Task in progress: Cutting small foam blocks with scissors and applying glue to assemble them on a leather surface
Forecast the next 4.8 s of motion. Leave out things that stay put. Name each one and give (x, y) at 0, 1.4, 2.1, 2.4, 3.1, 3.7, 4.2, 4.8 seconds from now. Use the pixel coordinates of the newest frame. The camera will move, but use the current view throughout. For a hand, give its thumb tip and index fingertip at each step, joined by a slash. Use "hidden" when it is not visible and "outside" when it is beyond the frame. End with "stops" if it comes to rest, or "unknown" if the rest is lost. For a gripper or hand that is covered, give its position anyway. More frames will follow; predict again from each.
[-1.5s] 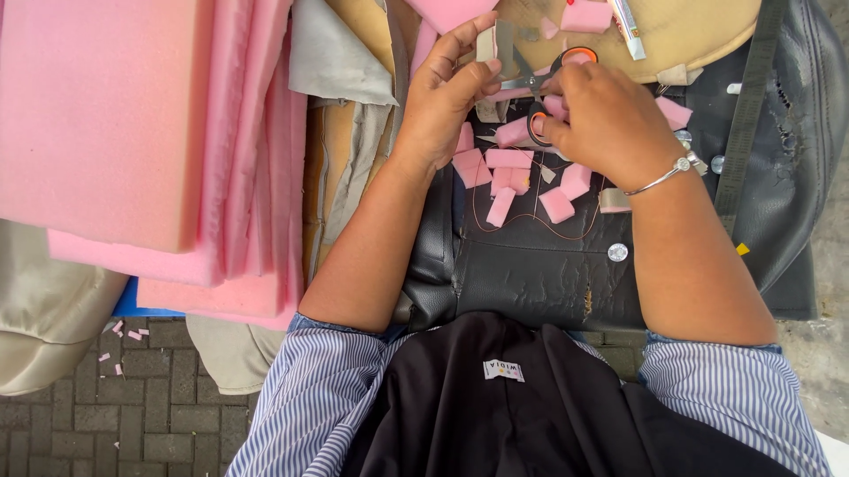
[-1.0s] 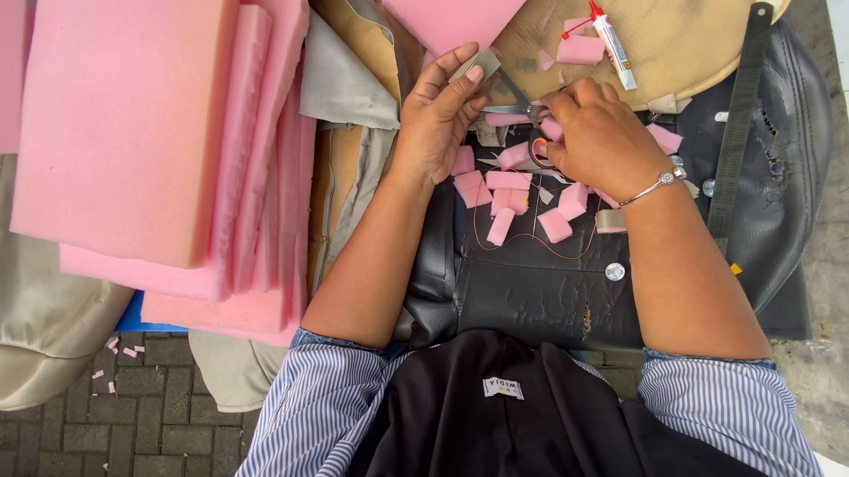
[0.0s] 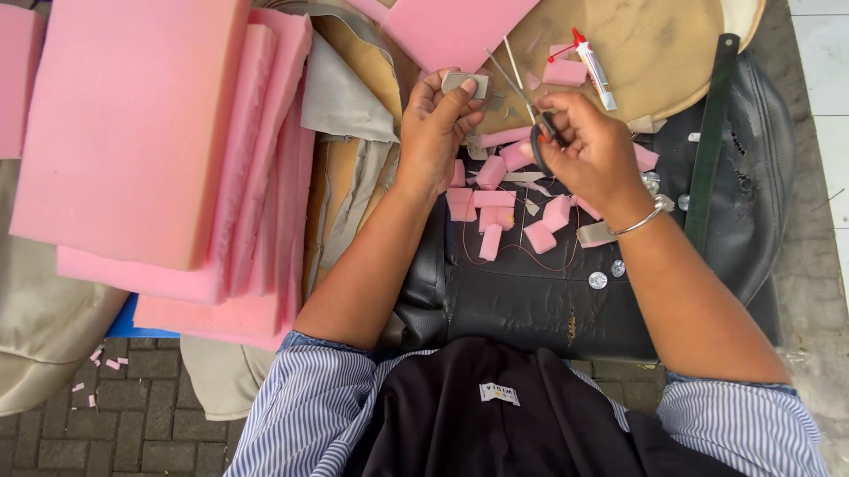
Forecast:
orange and black scissors: (528, 103) (511, 118) (512, 123) (539, 105) (533, 109) (529, 126) (524, 146) (524, 146)
foam block covered in grey leather: (466, 85) (482, 99) (482, 103) (481, 96) (473, 103) (477, 118) (503, 102) (504, 115)
left hand: (466, 83)/(456, 75) (477, 101)/(465, 99) (479, 103)/(465, 99) (474, 98)/(473, 69) (451, 83)/(484, 68) (469, 99)/(492, 79) (509, 128)/(482, 68) (501, 129)/(506, 99)
right hand: (534, 141)/(537, 109) (513, 156)/(518, 125) (513, 158)/(519, 133) (529, 141)/(540, 115) (532, 142)/(555, 118) (490, 125)/(474, 91) (511, 104)/(511, 76) (522, 104)/(527, 103)

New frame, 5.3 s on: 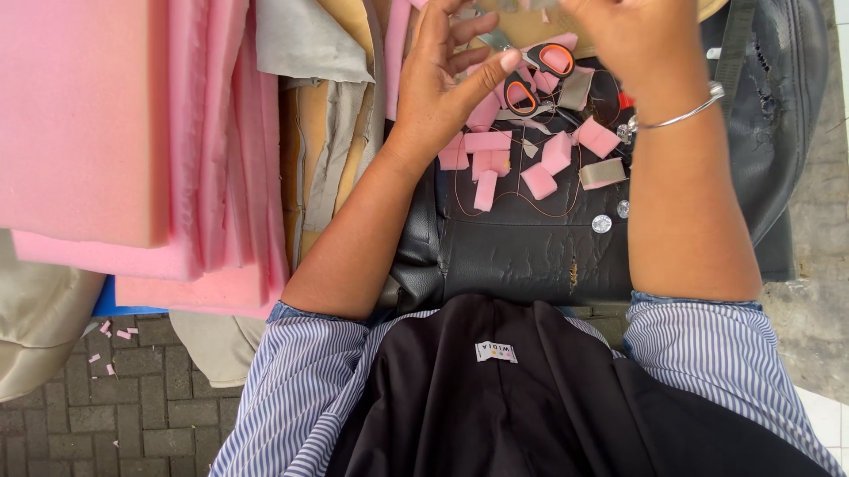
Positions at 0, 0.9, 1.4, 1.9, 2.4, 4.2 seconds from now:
foam block covered in grey leather: (535, 42) (614, 53) stops
small grey leather piece: hidden hidden hidden (468, 58) (533, 27) hidden
left hand: (511, 55)/(481, 0) (421, 55)/(432, 40) (431, 83)/(431, 26) (475, 66)/(476, 58) (501, 105)/(479, 87) (525, 149)/(570, 118)
right hand: (545, 16)/(551, 4) (482, 83)/(480, 68) (498, 76)/(491, 62) (474, 58)/(478, 41) (543, 16)/(544, 14) (576, 32)/(607, 36)

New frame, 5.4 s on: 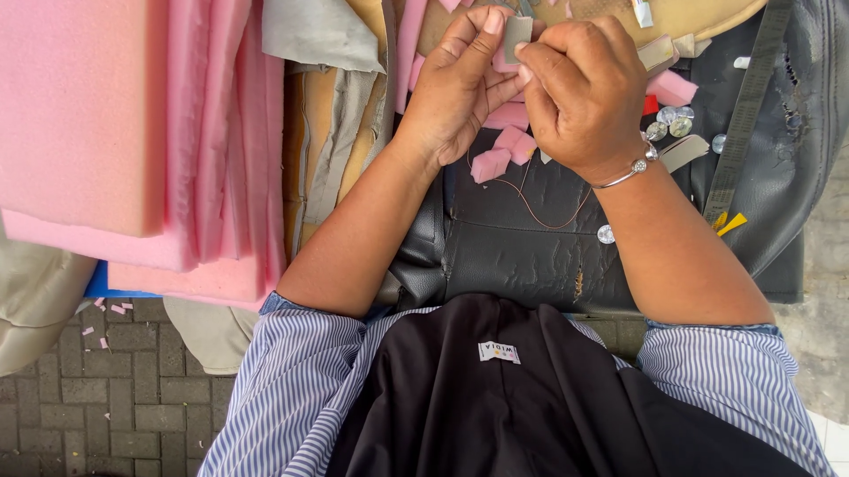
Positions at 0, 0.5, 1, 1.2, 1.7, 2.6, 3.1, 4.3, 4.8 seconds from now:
glue tube with red nozzle: (642, 12) (616, 19) (591, 25) (581, 28) (562, 43) (566, 36) (542, 47) (540, 51) (555, 32)
small pink foam block: (504, 53) (494, 30) (486, 15) (482, 8) (471, 19) (484, 23) (488, 28) (492, 26) (495, 33)
left hand: (500, 21)/(511, 22) (503, 37)/(499, 16) (485, 14)/(476, 22) outside/(485, 5) (475, 12)/outside (473, 14)/(481, 3) (468, 10)/(484, 5) (477, 12)/(492, 7) (480, 13)/(500, 3)

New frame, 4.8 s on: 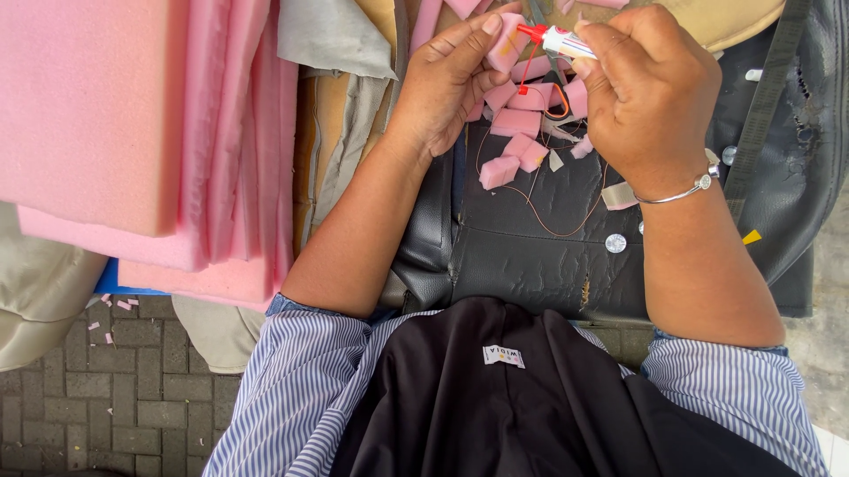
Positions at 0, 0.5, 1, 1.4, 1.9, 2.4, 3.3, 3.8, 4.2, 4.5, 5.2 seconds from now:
glue tube with red nozzle: (568, 44) (597, 41) (581, 46) (574, 35) (557, 44) (581, 28) (575, 52) outside (641, 10) (639, 11) (634, 14)
small pink foam block: (507, 42) (500, 31) (503, 31) (500, 32) (504, 33) (491, 24) (507, 38) (488, 17) (477, 18) (435, 4) (438, 3)
left hand: (493, 23)/(513, 13) (483, 16)/(498, 6) (484, 15)/(502, 4) (484, 15)/outside (484, 19)/(501, 7) (473, 11)/(490, 1) (489, 22)/(509, 3) (466, 11)/outside (453, 5)/(460, 1) outside outside
right hand: (587, 47)/(584, 31) (593, 44)/(593, 18) (577, 45)/(575, 24) (596, 48)/(586, 30) (599, 53)/(578, 40) (622, 35)/(602, 30) (591, 50)/(585, 44) outside (639, 11)/outside (582, 31)/(571, 29) (493, 63)/(496, 57)

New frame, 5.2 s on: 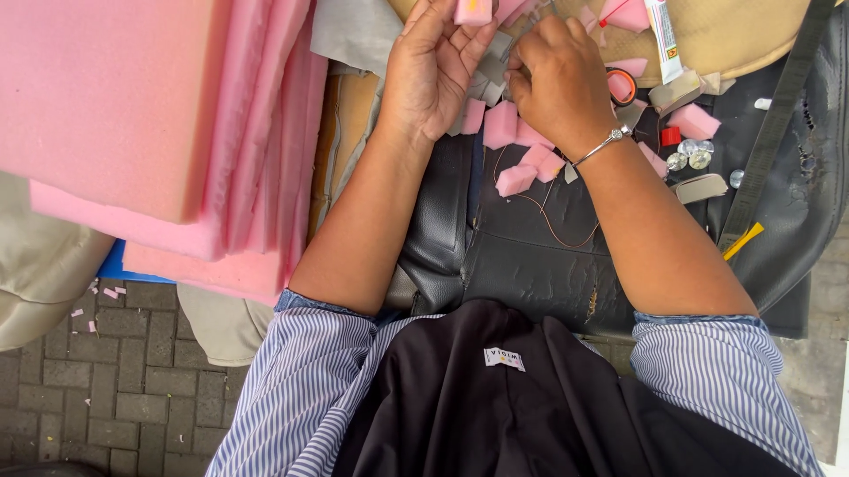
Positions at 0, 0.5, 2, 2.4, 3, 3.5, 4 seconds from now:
glue tube with red nozzle: (662, 36) (662, 36) (662, 36) (662, 36) (676, 5) outside (614, 30)
small pink foam block: (474, 11) (473, 4) (500, 18) (497, 17) (484, 8) (507, 15) (522, 24)
small grey leather piece: hidden hidden (515, 9) (508, 17) (492, 9) (516, 20) hidden
left hand: outside outside (485, 10)/outside (481, 8)/outside outside (502, 30)/outside (518, 48)/(516, 12)
right hand: (516, 72)/(520, 67) (530, 57)/(542, 47) (531, 27)/(524, 28) (542, 33)/outside (583, 1)/outside (685, 2)/outside (601, 34)/(606, 7)

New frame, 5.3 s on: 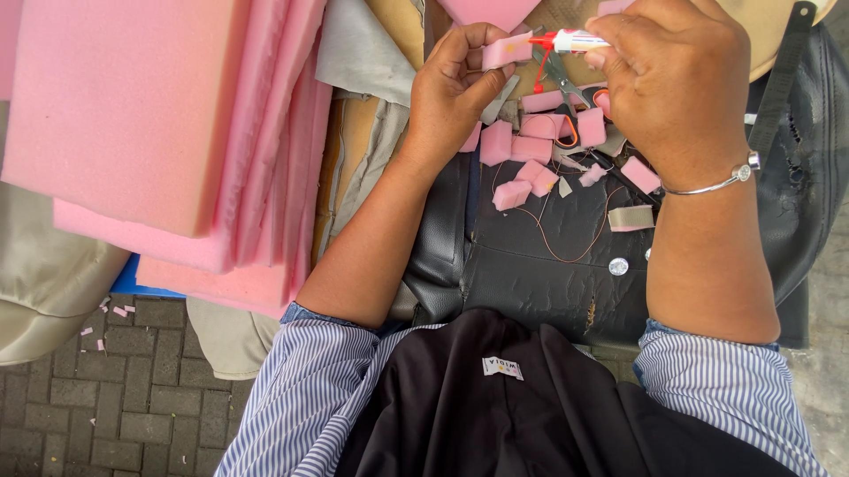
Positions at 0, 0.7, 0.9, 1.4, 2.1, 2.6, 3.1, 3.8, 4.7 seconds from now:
glue tube with red nozzle: (577, 41) (582, 41) (566, 42) (603, 6) (645, 29) (673, 28) stops
small pink foam block: (507, 52) (502, 49) (503, 49) (503, 47) (499, 43) (482, 31) (501, 46) (518, 62) (523, 72)
left hand: (508, 67)/(504, 44) (506, 66)/(502, 43) (507, 66)/(501, 43) (505, 66)/(499, 42) (500, 63)/(492, 35) (487, 45)/(473, 21) (506, 61)/(496, 33) (506, 89)/(522, 45) (530, 84)/(526, 57)
right hand: (600, 42)/(593, 29) (595, 46)/(592, 27) (575, 48)/(575, 27) (609, 10)/outside (669, 39)/(648, 22) (498, 98)/(513, 74) (557, 72)/(562, 67) (551, 59)/(568, 62) (556, 58)/(572, 65)

